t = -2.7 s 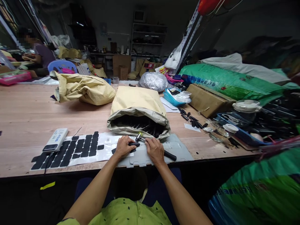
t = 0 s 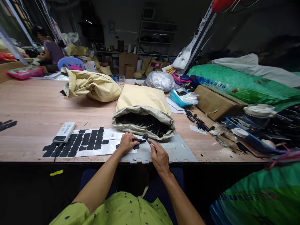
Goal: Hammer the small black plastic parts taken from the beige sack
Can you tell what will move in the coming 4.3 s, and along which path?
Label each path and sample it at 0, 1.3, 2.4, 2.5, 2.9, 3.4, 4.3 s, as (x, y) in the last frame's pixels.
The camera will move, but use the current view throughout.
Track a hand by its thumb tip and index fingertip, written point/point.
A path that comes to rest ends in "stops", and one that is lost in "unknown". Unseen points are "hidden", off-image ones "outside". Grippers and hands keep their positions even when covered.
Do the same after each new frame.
small hammer with black handle: (155, 151) (160, 148) (160, 149) (161, 148) (160, 149) (161, 148) (153, 154)
small black plastic part: hidden hidden hidden hidden hidden (135, 127) (136, 141)
left hand: (139, 142)/(139, 140) (138, 148)/(138, 145) (139, 166)/(139, 163) (144, 146)/(144, 145) (146, 122)/(144, 124) (136, 128)/(136, 127) (137, 142)/(138, 140)

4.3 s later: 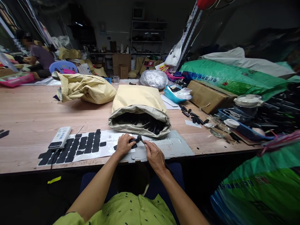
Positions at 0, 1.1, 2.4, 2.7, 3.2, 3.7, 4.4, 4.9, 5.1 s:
small hammer with black handle: (150, 152) (158, 145) (157, 145) (157, 144) (158, 146) (154, 148) (152, 150) (153, 147) (158, 145)
small black plastic part: hidden hidden hidden (137, 116) (132, 138) (137, 139) stops
left hand: (135, 141)/(135, 139) (137, 148)/(136, 145) (139, 117)/(138, 116) (138, 118)/(137, 117) (132, 140)/(133, 137) (135, 141)/(135, 139) stops

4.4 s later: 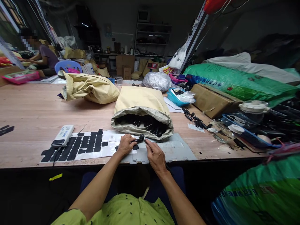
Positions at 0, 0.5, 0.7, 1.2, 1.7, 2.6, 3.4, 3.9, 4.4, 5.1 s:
small hammer with black handle: (154, 152) (155, 149) (159, 148) (159, 147) (159, 146) (159, 146) (160, 148) (155, 153) (151, 154) (159, 148)
small black plastic part: (137, 141) (138, 141) (138, 142) (139, 162) hidden hidden hidden hidden hidden hidden
left hand: (136, 142)/(137, 141) (136, 142)/(137, 140) (135, 142)/(136, 141) (137, 164)/(139, 161) (133, 176)/(136, 172) (139, 120)/(136, 121) (137, 142)/(137, 140) (138, 142)/(138, 140) (138, 143)/(137, 142) (139, 149)/(139, 146)
right hand: (148, 145)/(145, 139) (149, 141)/(147, 136) (150, 141)/(148, 137) (149, 141)/(148, 137) (149, 141)/(148, 137) (149, 141)/(148, 137) (152, 141)/(150, 136) (150, 147)/(147, 140) (146, 147)/(142, 140) (150, 140)/(148, 136)

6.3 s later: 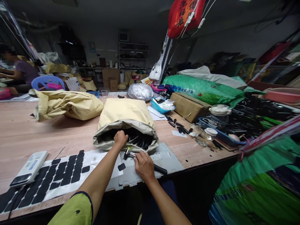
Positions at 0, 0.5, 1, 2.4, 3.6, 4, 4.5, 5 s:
small hammer with black handle: (146, 162) (146, 162) (146, 162) (145, 161) (141, 180) (138, 182) (147, 175) (146, 175)
small black plastic part: hidden hidden hidden (118, 156) (126, 163) (125, 163) (126, 164) hidden
left hand: (127, 135)/(125, 135) (125, 135)/(124, 136) (127, 136)/(124, 136) (118, 158)/(118, 156) (127, 165)/(128, 161) (127, 165)/(128, 163) (127, 166)/(127, 163) (122, 211)/(127, 207)
right hand: (136, 157)/(135, 156) (136, 157)/(135, 156) (136, 157)/(135, 156) (139, 160)/(140, 154) (143, 186)/(139, 173) (140, 186)/(136, 175) (148, 180)/(146, 169) (147, 183)/(146, 170)

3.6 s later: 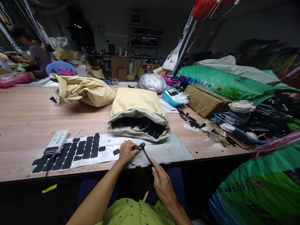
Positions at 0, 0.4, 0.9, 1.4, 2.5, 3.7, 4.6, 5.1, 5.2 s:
small hammer with black handle: (151, 163) (149, 164) (157, 160) (156, 159) (157, 161) (152, 166) (155, 162) stops
small black plastic part: hidden hidden hidden hidden hidden (135, 149) (135, 150) (139, 164) (141, 178)
left hand: (138, 149)/(139, 146) (138, 149)/(139, 148) (138, 151)/(139, 148) (133, 185)/(137, 183) (155, 132)/(153, 130) (137, 151)/(138, 148) (137, 152)/(138, 149) (141, 170)/(141, 164) (140, 182)/(142, 175)
right hand: (154, 168)/(150, 157) (151, 168)/(147, 158) (159, 164)/(156, 155) (157, 166)/(156, 155) (159, 167)/(157, 156) (153, 177)/(152, 166) (156, 171)/(156, 166) (158, 171)/(156, 172) (158, 170)/(156, 172)

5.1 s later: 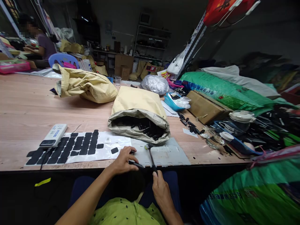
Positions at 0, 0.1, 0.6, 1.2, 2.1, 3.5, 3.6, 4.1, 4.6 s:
small black plastic part: (136, 164) (138, 178) hidden hidden hidden hidden hidden hidden hidden
left hand: (138, 170)/(139, 165) (136, 183)/(138, 175) (140, 168)/(141, 162) (136, 126)/(134, 127) (134, 149)/(135, 147) (134, 150)/(135, 148) (134, 151)/(135, 148) (130, 183)/(133, 179) (140, 149)/(138, 151)

